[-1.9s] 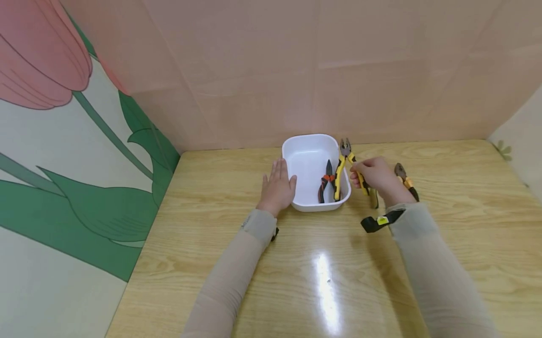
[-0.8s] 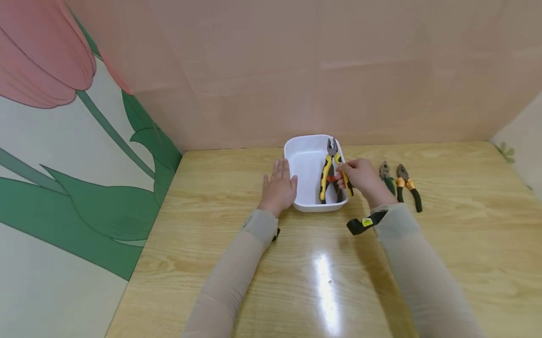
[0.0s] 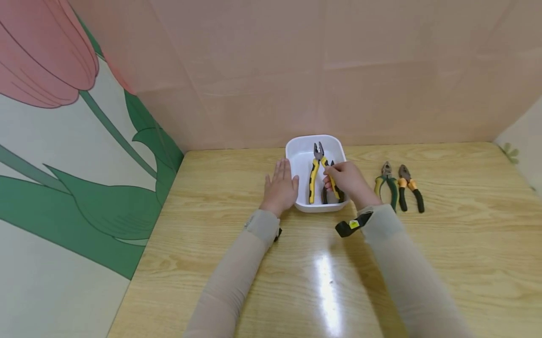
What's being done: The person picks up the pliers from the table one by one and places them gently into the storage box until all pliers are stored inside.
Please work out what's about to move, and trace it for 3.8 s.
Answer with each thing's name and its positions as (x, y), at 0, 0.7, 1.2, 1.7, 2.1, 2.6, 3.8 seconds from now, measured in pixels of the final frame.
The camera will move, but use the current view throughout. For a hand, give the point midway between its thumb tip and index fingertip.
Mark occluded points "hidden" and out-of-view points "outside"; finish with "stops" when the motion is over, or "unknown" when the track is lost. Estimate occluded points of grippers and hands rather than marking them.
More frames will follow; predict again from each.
yellow and black pliers: (320, 162) (312, 166) (310, 167) (305, 169) (304, 172) (303, 173) (299, 174)
right hand: (336, 172) (327, 177) (324, 176) (320, 178) (318, 180) (315, 182) (313, 183)

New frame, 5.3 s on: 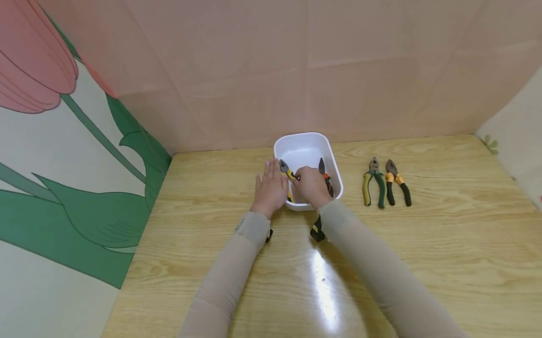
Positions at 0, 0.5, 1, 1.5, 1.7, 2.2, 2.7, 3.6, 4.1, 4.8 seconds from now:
right hand: (302, 180) (304, 182) (304, 180) (305, 178) (307, 176) (308, 170) (308, 166) (314, 165) (324, 170) (341, 171)

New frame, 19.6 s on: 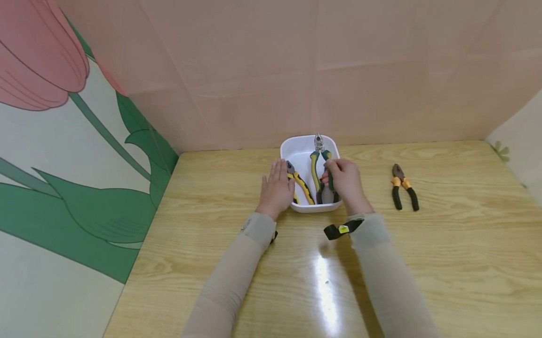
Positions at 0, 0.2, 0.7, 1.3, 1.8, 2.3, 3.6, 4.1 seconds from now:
green and yellow pliers: (320, 156) (316, 157) (308, 162) (305, 167) (304, 173) stops
right hand: (336, 163) (332, 164) (325, 168) (322, 173) (320, 179) stops

